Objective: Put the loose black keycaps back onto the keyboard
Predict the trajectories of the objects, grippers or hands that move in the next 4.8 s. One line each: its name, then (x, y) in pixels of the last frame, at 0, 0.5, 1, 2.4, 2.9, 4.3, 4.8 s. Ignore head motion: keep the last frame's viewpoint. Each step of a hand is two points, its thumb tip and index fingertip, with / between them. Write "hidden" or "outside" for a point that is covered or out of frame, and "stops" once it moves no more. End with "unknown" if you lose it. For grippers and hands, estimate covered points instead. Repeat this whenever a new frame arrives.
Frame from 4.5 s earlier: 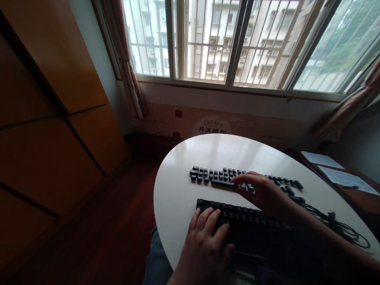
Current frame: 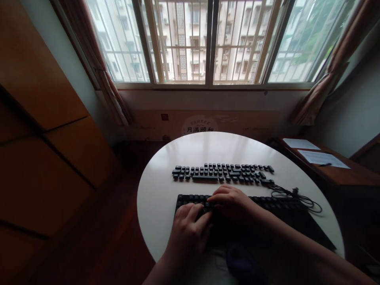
small black keycap: (206, 165) (206, 165) (206, 165) (206, 165) (203, 165) (205, 165) (221, 199)
left hand: (207, 222)/(212, 214) (209, 225)/(211, 212) (208, 225)/(210, 212) (216, 230)/(210, 216) (217, 230)/(210, 217) (215, 226)/(209, 216) (207, 220)/(213, 217)
right hand: (217, 206)/(208, 202) (225, 199)/(214, 200) (223, 199)/(212, 200) (207, 165)/(203, 165) (201, 164)/(202, 162) (206, 165)/(205, 164) (220, 200)/(220, 202)

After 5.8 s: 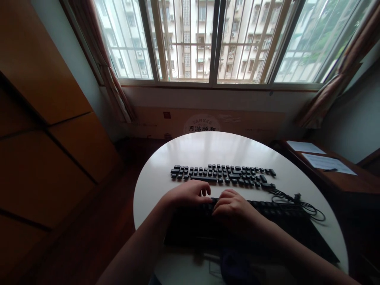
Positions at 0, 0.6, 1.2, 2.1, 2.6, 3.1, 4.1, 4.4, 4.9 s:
small black keycap: (210, 165) (210, 165) (210, 165) (210, 165) (210, 165) (209, 166) (226, 200) hidden hidden
left hand: (211, 202)/(211, 197) (211, 212)/(213, 201) (217, 214)/(218, 201) (219, 215)/(218, 200) (218, 220)/(216, 201) (215, 226)/(215, 203) (213, 207)/(215, 195) (212, 207)/(215, 196) (213, 210)/(216, 198)
right hand: (214, 215)/(215, 222) (217, 220)/(217, 222) (223, 200)/(219, 200) (221, 198)/(218, 198) (213, 168)/(211, 170) (205, 164)/(206, 161) (227, 203)/(224, 204) (224, 212)/(223, 215) (223, 213)/(218, 213)

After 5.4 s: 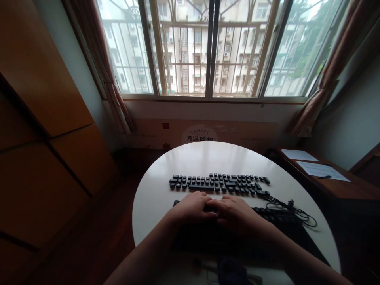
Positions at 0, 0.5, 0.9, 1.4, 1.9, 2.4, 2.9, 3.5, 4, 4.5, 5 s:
small black keycap: (211, 175) (211, 175) (211, 175) (211, 175) (211, 175) (212, 170) (229, 204) hidden hidden hidden hidden
left hand: (216, 217)/(213, 212) (218, 217)/(213, 207) (219, 219)/(214, 207) (220, 219)/(215, 209) (220, 220)/(214, 210) (217, 210)/(213, 208) (213, 199)/(208, 204) (211, 199)/(205, 205) (210, 201)/(206, 205) stops
right hand: (222, 219)/(207, 207) (218, 221)/(227, 217) (219, 195)/(228, 202) (214, 173)/(212, 175) (208, 173)/(208, 171) (212, 171)/(211, 171) (232, 206)/(230, 208) (231, 219)/(230, 222) (228, 221)/(229, 224) (227, 224)/(223, 223) (228, 222)/(224, 221)

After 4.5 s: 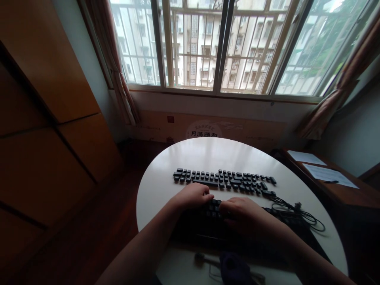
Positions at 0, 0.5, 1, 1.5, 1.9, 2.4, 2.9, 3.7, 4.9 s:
left hand: (214, 198)/(209, 200) (214, 198)/(209, 201) (218, 209)/(214, 202) (224, 216)/(218, 204) (228, 214)/(222, 195) (230, 215)/(219, 202) (232, 217)/(219, 202) (227, 226)/(219, 207) (217, 221)/(219, 203)
right hand: (231, 220)/(227, 219) (232, 219)/(227, 217) (231, 218)/(220, 205) (229, 217)/(216, 187) (231, 216)/(215, 188) (231, 188)/(223, 187) (229, 172)/(224, 170) (221, 172)/(219, 171) (237, 220)/(231, 219)

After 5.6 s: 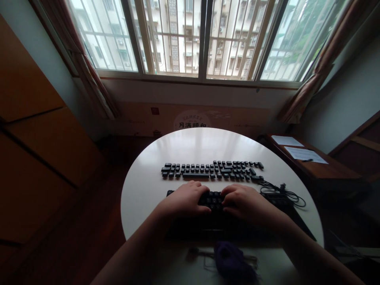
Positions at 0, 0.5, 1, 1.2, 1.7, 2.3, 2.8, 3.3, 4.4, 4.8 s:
left hand: (210, 212)/(211, 194) (210, 213)/(211, 194) (209, 213)/(211, 195) (209, 213)/(210, 195) (209, 213)/(210, 195) (215, 210)/(213, 195) (215, 210)/(213, 194) (225, 204)/(219, 190) stops
right hand: (226, 209)/(224, 210) (227, 210)/(223, 210) (229, 206)/(224, 205) (227, 209)/(224, 209) (226, 209)/(227, 213) (223, 205)/(226, 213) (224, 207)/(225, 212) (234, 182)/(227, 181) (223, 162)/(215, 163) (218, 160)/(213, 161)

